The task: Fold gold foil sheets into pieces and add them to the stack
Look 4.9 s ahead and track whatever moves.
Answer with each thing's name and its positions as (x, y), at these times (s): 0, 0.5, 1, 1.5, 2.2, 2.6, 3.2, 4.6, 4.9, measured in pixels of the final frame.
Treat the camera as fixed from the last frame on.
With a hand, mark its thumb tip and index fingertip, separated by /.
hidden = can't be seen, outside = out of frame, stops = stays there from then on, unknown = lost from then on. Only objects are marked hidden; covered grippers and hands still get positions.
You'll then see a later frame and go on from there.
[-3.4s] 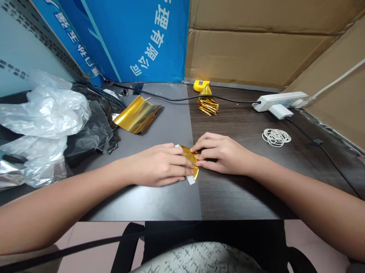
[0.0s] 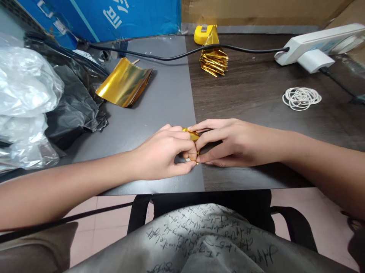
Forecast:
folded gold foil piece: (193, 140) (193, 141) (194, 142) (196, 146) (187, 141) (188, 150) (191, 154) (192, 158) (193, 159)
left hand: (193, 162)/(193, 162) (191, 162)/(192, 163) (191, 159)/(189, 162) (188, 154)/(191, 160) (178, 140)/(171, 141) (184, 151)/(192, 141) (186, 157)/(198, 150) (194, 164)/(191, 150) (195, 165)/(191, 151)
right hand: (209, 164)/(200, 167) (210, 164)/(200, 169) (212, 164)/(198, 172) (209, 169)/(198, 171) (218, 163)/(209, 149) (209, 142)/(209, 142) (209, 140)/(204, 140) (203, 157)/(199, 137) (206, 152)/(208, 140)

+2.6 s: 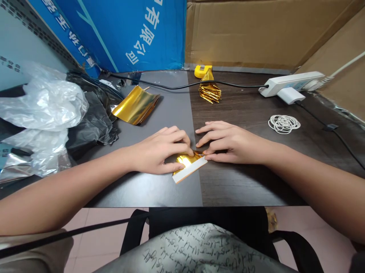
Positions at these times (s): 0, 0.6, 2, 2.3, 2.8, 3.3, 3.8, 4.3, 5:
folded gold foil piece: (189, 165) (191, 168) (192, 173) (193, 174) (190, 169) (191, 187) (187, 164) (185, 164) (184, 165)
left hand: (186, 166)/(192, 157) (187, 171)/(197, 165) (194, 178)/(192, 165) (195, 179)/(191, 166) (192, 173)/(189, 161) (195, 189)/(193, 176) (191, 169)/(188, 157) (189, 175)/(188, 158) (188, 176)/(186, 161)
right hand: (207, 158)/(208, 158) (207, 157)/(203, 156) (202, 172)/(199, 154) (204, 167)/(206, 156) (209, 207)/(197, 175) (196, 202)/(203, 204) (194, 184)/(195, 184) (194, 181)/(194, 184) (195, 181)/(196, 185)

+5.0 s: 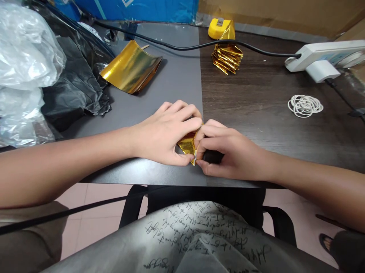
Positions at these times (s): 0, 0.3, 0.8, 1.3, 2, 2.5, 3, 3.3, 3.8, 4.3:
folded gold foil piece: (189, 144) (190, 144) (191, 143) (191, 143) (192, 144) (194, 144) (193, 143) (194, 147) (201, 149) (202, 172)
left hand: (193, 155)/(191, 139) (192, 154)/(194, 137) (189, 154)/(194, 137) (191, 154)/(193, 138) (195, 156)/(195, 139) (195, 157)/(198, 136) (182, 157)/(198, 138) (185, 150)/(189, 146) (188, 179)/(185, 164) (183, 189)/(182, 192)
right hand: (201, 161)/(203, 165) (200, 160)/(202, 163) (200, 161)/(199, 167) (204, 166)/(204, 171) (206, 168)/(207, 170) (219, 166)/(210, 160) (219, 141)/(208, 140) (223, 149)/(210, 147) (233, 167)/(218, 160) (227, 191)/(225, 184)

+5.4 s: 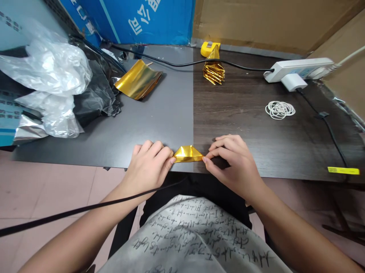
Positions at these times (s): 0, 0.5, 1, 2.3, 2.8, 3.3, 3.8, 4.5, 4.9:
folded gold foil piece: (188, 155) (188, 155) (188, 154) (190, 142) (199, 102) (199, 110) (198, 112) (197, 108) (195, 95)
left hand: (174, 157)/(169, 161) (173, 157)/(169, 160) (173, 157)/(169, 162) (174, 138)/(171, 143) (193, 98)/(192, 101) (196, 108)/(194, 109) (196, 109)/(194, 112) (189, 103)/(187, 108) (204, 96)/(199, 96)
right hand: (206, 156)/(208, 160) (205, 157)/(207, 159) (206, 155)/(209, 159) (207, 139)/(210, 144) (204, 102)/(205, 99) (204, 105)/(203, 111) (203, 108)/(203, 113) (207, 106)/(207, 112) (211, 94)/(209, 99)

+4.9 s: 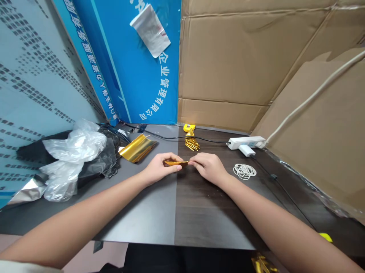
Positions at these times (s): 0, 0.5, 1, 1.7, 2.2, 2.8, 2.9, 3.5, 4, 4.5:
folded gold foil piece: (177, 163) (191, 132) (191, 138) (192, 136) stops
gold foil sheet with white back: (137, 149) (137, 149) (137, 149) (137, 149) (137, 149) (137, 149) (137, 149) (139, 151) (141, 153) (154, 143)
left hand: (182, 165)/(180, 164) (190, 136)/(191, 136) (187, 142)/(193, 141) (188, 140)/(195, 138) (189, 141)/(193, 142) (189, 143)/(191, 143) (190, 142)/(191, 143) (157, 152)/(154, 144) (154, 151)/(153, 145) (165, 130)/(160, 133)
right hand: (189, 162)/(189, 165) (199, 134)/(194, 133) (197, 137)/(191, 137) (197, 138)/(191, 134) (197, 138)/(191, 137) (197, 139)/(191, 137) (197, 139)/(191, 138) (198, 139)/(190, 137) (199, 137)/(191, 135) (197, 128)/(193, 124)

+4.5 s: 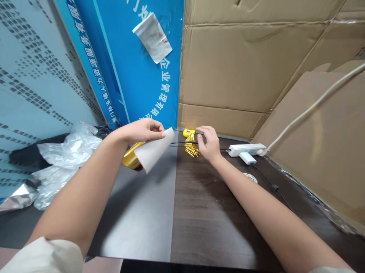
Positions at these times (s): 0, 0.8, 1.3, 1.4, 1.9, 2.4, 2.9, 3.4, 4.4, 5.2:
gold foil sheet with white back: (153, 149) (180, 170) (187, 167) (187, 163) (189, 162) (186, 182) (187, 185) (185, 186) stops
left hand: (164, 136)/(159, 138) (171, 158)/(170, 157) (176, 172)/(180, 166) (177, 172)/(179, 167) (180, 171)/(178, 164) (185, 170)/(183, 161) (186, 173)/(180, 170) (185, 172)/(181, 173) (184, 171)/(180, 173) (183, 170)/(178, 173)
right hand: (197, 134)/(193, 130) (197, 172)/(187, 169) (195, 175)/(191, 168) (194, 175)/(191, 170) (195, 166)/(197, 166) (189, 173)/(193, 161) (187, 174)/(190, 161) (185, 176)/(189, 162) (186, 173)/(189, 162) (190, 168)/(194, 179)

